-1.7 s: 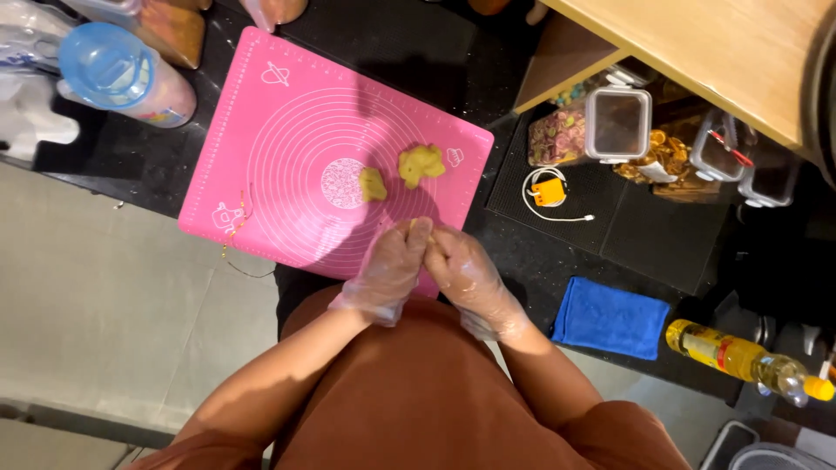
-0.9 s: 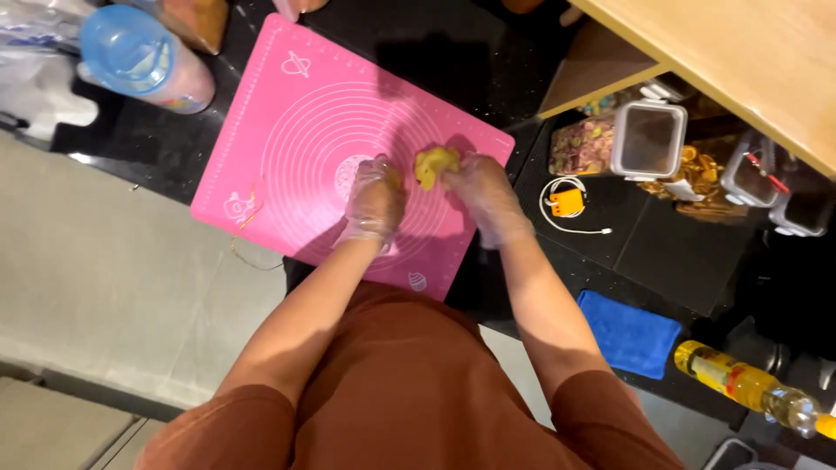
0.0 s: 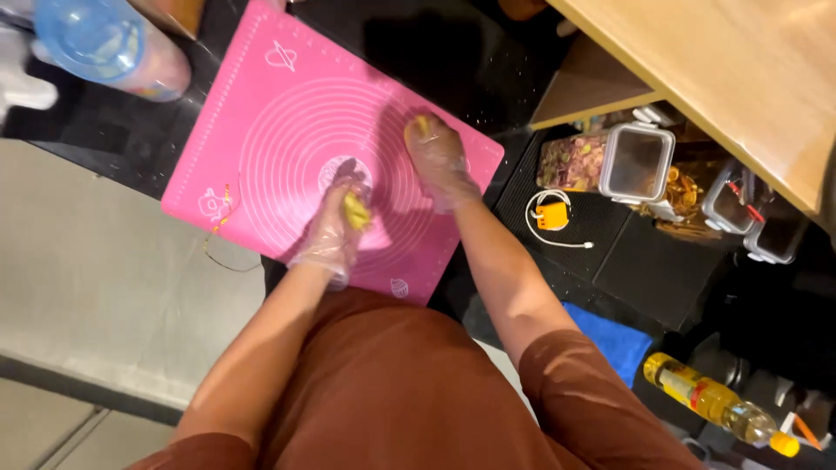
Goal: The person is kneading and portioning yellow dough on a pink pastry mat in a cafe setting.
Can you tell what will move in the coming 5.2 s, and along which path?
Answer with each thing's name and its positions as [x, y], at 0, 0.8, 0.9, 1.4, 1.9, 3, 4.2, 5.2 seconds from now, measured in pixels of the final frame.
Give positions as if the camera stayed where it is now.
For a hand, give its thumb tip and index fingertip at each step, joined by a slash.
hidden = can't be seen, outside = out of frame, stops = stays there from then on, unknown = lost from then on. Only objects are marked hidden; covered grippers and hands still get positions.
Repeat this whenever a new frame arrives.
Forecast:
yellow dough: [425, 133] [408, 212] [416, 211] [412, 215] [426, 196] [392, 223] [389, 210] [392, 248]
left hand: [355, 182]/[362, 181] [403, 180]/[412, 184] [411, 190]/[404, 179] [357, 183]/[363, 182] [335, 220]/[335, 211] [390, 226]/[398, 225] [396, 215]/[394, 204] [382, 194]/[391, 195]
right hand: [408, 126]/[410, 132] [434, 207]/[435, 187] [435, 199]/[435, 177] [391, 215]/[396, 201] [392, 185]/[400, 184] [409, 185]/[405, 171] [412, 173]/[404, 168] [402, 247]/[401, 233]

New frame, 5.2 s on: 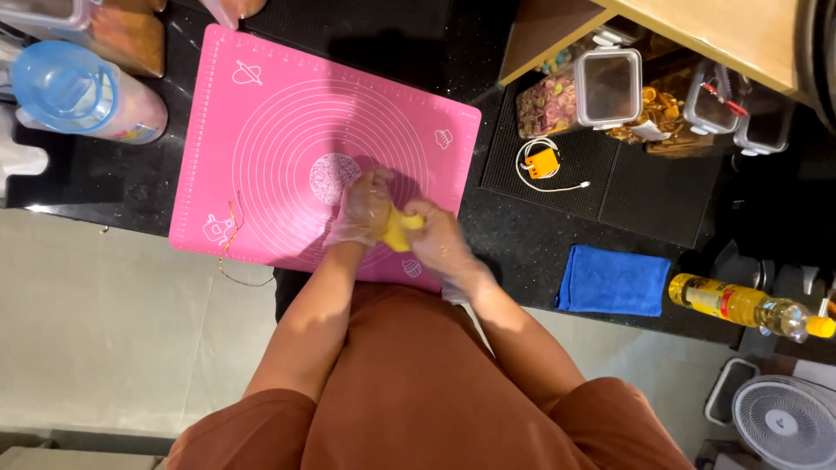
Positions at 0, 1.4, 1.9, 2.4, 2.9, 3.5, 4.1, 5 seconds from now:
yellow dough: [398, 227] [388, 190] [419, 201] [419, 177] [397, 176] [399, 193] [398, 182] [408, 211]
left hand: [380, 175]/[390, 175] [372, 150]/[352, 118] [440, 158]/[442, 119] [443, 111]/[450, 99] [402, 191]/[392, 166] [397, 219]/[385, 206] [390, 171]/[383, 172] [382, 154]/[378, 162]
right hand: [409, 224]/[405, 211] [371, 155]/[367, 136] [477, 265]/[468, 264] [432, 178]/[420, 169] [406, 175]/[398, 155] [409, 168]/[395, 157] [396, 203]/[402, 170] [425, 250]/[415, 226]

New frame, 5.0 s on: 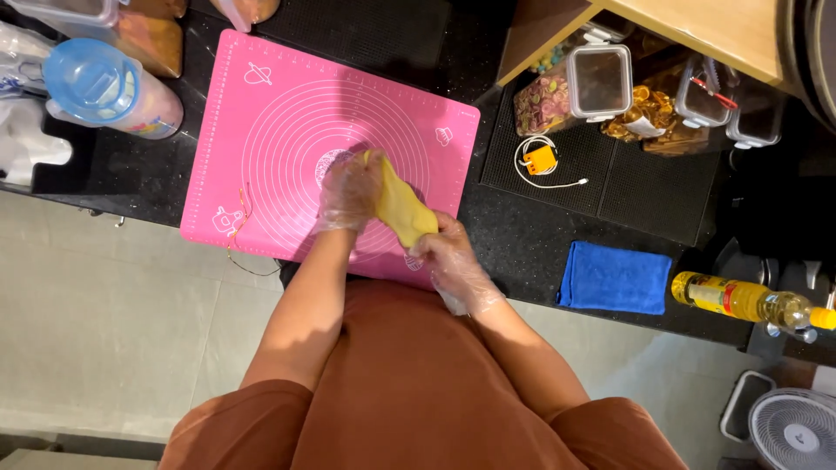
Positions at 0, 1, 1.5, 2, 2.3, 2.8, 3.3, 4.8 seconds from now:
yellow dough: [401, 206] [396, 202] [445, 221] [483, 198] [406, 180] stops
left hand: [378, 151]/[375, 159] [326, 126]/[337, 158] [235, 140]/[263, 150] [295, 167]/[310, 162] [325, 195]/[338, 190] [338, 174]/[356, 185] [199, 134]/[232, 153] [330, 172]/[347, 187]
right hand: [417, 245]/[408, 222] [455, 259]/[435, 227] [503, 260]/[491, 228] [533, 218]/[519, 196] [419, 205]/[425, 197] [370, 249]/[368, 255] [497, 271]/[487, 257] [429, 246]/[421, 247]

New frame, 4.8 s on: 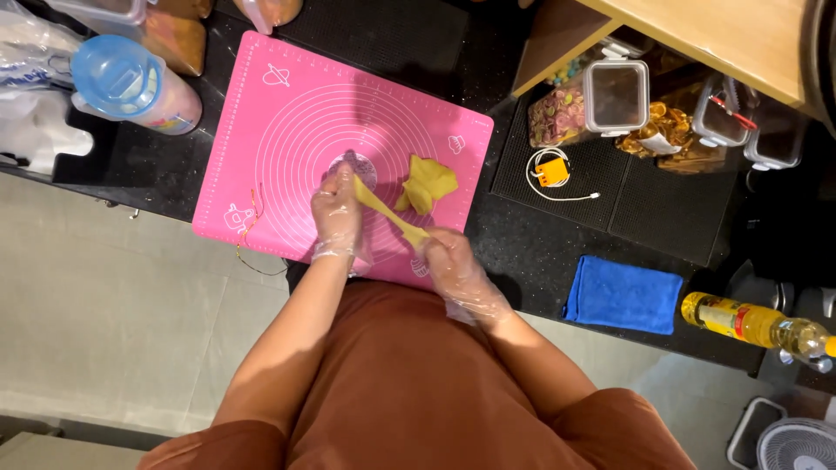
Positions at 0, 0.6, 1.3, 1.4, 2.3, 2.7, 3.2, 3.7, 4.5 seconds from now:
yellow dough: [427, 184] [427, 184] [423, 193] [421, 200] [418, 184] [366, 164] stops
left hand: [338, 170]/[354, 186] [319, 194]/[339, 185] [377, 191]/[381, 214] [383, 189]/[389, 207] [382, 163]/[395, 164] [388, 213]/[398, 170] [407, 232]/[408, 225] [364, 198]/[370, 193] [357, 192]/[355, 168]
right hand: [433, 248]/[425, 248] [429, 212]/[443, 211] [426, 214]/[421, 216] [433, 212]/[421, 204] [456, 204]/[442, 204] [437, 213]/[425, 224] [422, 218]/[414, 216] [450, 235]/[440, 235] [425, 198]/[414, 203]

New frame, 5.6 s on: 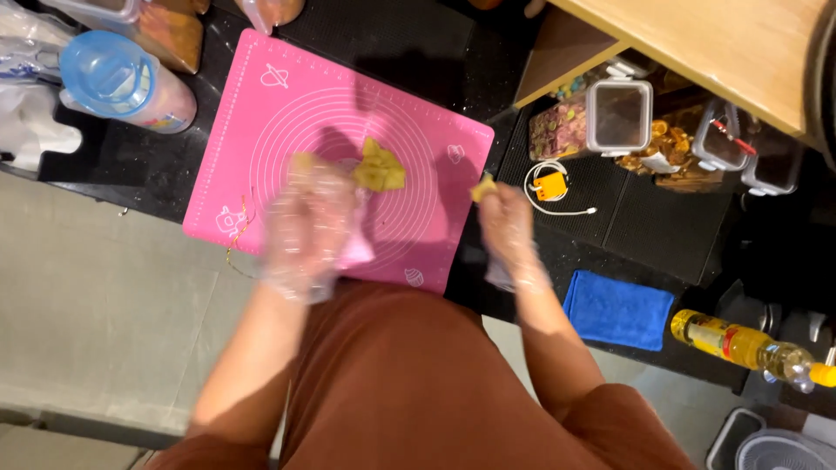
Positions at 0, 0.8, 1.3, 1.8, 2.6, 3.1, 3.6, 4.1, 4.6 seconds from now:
yellow dough: [378, 168] [378, 168] [378, 168] [378, 168] [378, 168] [378, 168] [378, 168] [384, 166] [404, 199]
left hand: [314, 165]/[329, 171] [424, 222]/[421, 215] [415, 221]/[423, 227] [408, 218]/[418, 219] [396, 227]/[412, 223] [383, 218]/[398, 210] [416, 229]/[422, 222] [382, 168]/[375, 178] [405, 206]/[395, 196]
right hand: [483, 196]/[471, 203] [434, 213]/[432, 213] [431, 204]/[426, 206] [422, 206]/[415, 207] [431, 196]/[427, 201] [446, 204]/[436, 199] [453, 211]/[449, 205] [403, 164]/[415, 149] [406, 211]/[403, 195]

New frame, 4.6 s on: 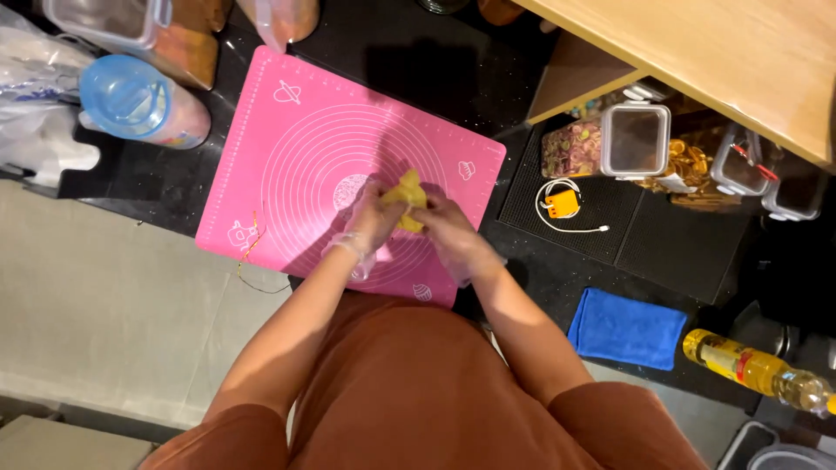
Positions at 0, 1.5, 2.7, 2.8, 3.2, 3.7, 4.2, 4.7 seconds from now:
yellow dough: [406, 200] [407, 221] [411, 222] [398, 220] [405, 212] [391, 214] [267, 169] [347, 237]
left hand: [408, 206]/[398, 196] [364, 153]/[374, 154] [371, 160]/[387, 157] [385, 166]/[411, 169] [407, 181]/[400, 176] [373, 144]/[373, 151] [235, 126]/[259, 140] [319, 177]/[375, 169]
right hand: [409, 211]/[406, 195] [433, 246]/[425, 232] [461, 205]/[447, 179] [429, 196]/[423, 177] [400, 221]/[399, 191] [411, 239]/[404, 223] [547, 275]/[565, 262] [416, 204]/[411, 183]

